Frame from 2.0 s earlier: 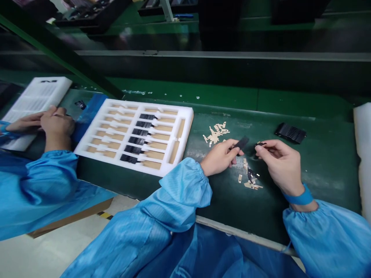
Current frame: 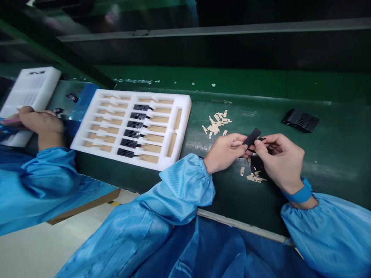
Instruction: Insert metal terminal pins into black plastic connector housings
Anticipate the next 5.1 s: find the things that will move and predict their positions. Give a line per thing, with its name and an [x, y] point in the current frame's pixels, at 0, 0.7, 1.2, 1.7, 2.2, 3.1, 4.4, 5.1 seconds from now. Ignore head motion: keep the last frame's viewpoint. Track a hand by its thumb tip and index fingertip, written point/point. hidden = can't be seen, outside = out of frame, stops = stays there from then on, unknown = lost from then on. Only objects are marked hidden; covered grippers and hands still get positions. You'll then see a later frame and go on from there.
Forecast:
small black and gold terminal piece: [261, 139] [261, 138] [258, 140] [255, 144] [255, 139] [258, 141] [265, 138] hidden
left hand: [253, 148]/[252, 143] [252, 148]/[252, 143] [254, 147]/[251, 144] [252, 146]/[248, 145] [251, 141]/[248, 144] [248, 149]/[250, 148] [254, 146]/[255, 146] [258, 145]/[253, 153]
right hand: [256, 143]/[259, 143] [256, 142]/[258, 142] [256, 142]/[258, 143] [271, 139]/[289, 120] [264, 141]/[266, 134] [257, 144]/[260, 145] [261, 140]/[265, 143] [258, 144]/[260, 144]

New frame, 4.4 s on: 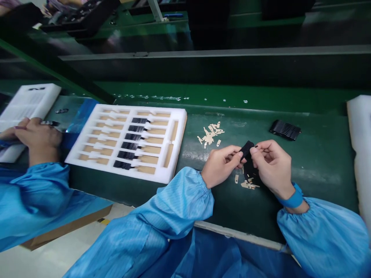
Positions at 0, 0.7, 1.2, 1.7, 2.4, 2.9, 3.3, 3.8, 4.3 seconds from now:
black plastic connector housing: [246, 150] [244, 152] [244, 153] [245, 153] [245, 153] [244, 152] [247, 159] [248, 159] [245, 151]
left hand: [245, 155]/[247, 155] [247, 154]/[245, 161] [245, 153]/[245, 161] [247, 152]/[244, 161] [247, 152]/[243, 161] [246, 151]/[242, 160] [249, 155]/[244, 165] [248, 159]/[248, 166] [240, 151]/[243, 157]
right hand: [251, 149]/[255, 151] [248, 153]/[250, 152] [258, 146]/[260, 148] [257, 146]/[257, 148] [255, 145]/[257, 149] [260, 141]/[260, 140] [255, 149]/[247, 153] [260, 147]/[245, 155] [251, 149]/[247, 143]

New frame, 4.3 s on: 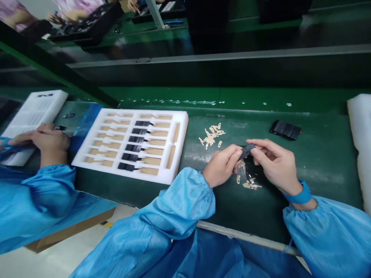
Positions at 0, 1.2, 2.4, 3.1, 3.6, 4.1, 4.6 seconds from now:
black plastic connector housing: hidden [280, 126] [231, 135] [232, 145] [239, 151] [222, 136] [234, 147]
small black and gold terminal piece: hidden hidden [239, 163] [241, 155] [245, 158] [249, 147] [245, 151]
left hand: [241, 151]/[244, 156] [241, 149]/[248, 160] [230, 140]/[228, 139] [238, 149]/[234, 152] [240, 157]/[240, 156] [218, 142]/[220, 138] [241, 153]/[239, 152]
right hand: [252, 149]/[248, 142] [281, 132]/[285, 130] [243, 166]/[245, 165] [243, 156]/[243, 157] [246, 155]/[246, 155] [254, 150]/[253, 151] [251, 152]/[250, 154]

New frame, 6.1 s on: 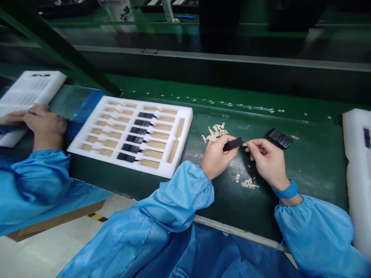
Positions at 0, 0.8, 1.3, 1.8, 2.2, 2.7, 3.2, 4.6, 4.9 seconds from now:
black plastic connector housing: [233, 144] [230, 141] [237, 147] [213, 128] [235, 142] [244, 149] stops
small black and gold terminal piece: [245, 144] [243, 147] [259, 145] [263, 142] [258, 146] [253, 149] stops
left hand: [236, 145]/[235, 143] [232, 144]/[233, 141] [244, 152]/[238, 149] [224, 129]/[227, 132] [240, 149]/[241, 147] [246, 154]/[246, 153] stops
right hand: [249, 143]/[247, 144] [247, 144]/[246, 148] [257, 144]/[258, 152] [264, 139]/[263, 145] [253, 149]/[256, 150] [247, 152]/[250, 152] stops

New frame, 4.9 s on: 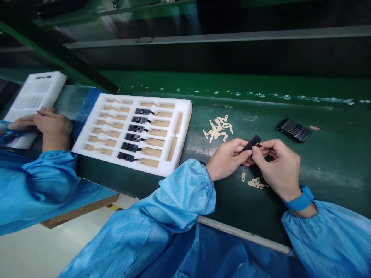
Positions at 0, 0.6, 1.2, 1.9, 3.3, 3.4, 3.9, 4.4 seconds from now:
small black and gold terminal piece: [259, 145] [260, 143] [264, 147] [265, 149] hidden hidden hidden hidden
left hand: [252, 152]/[253, 149] [253, 150]/[249, 150] [259, 156]/[252, 155] [256, 159]/[253, 156] [260, 149]/[252, 151] [261, 149]/[252, 151] [261, 150]/[254, 152] [255, 149]/[255, 157]
right hand: [254, 149]/[258, 151] [266, 145]/[266, 143] [262, 150]/[267, 154] [263, 151]/[267, 155] [271, 143]/[271, 145] [268, 145]/[268, 146] [266, 145]/[269, 147] [271, 143]/[271, 144]

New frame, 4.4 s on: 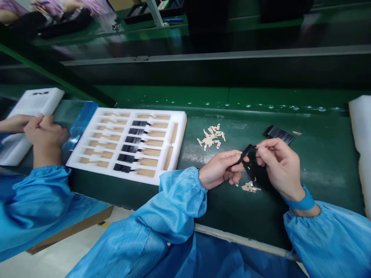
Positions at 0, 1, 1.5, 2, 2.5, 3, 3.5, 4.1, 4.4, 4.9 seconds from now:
right hand: [258, 148]/[258, 149] [259, 148]/[259, 150] [259, 148]/[260, 150] [259, 148]/[260, 150] [258, 148]/[259, 151] [256, 145]/[258, 149] [256, 149]/[247, 157] [255, 151]/[244, 152] [249, 153]/[243, 150] [245, 157]/[240, 148]

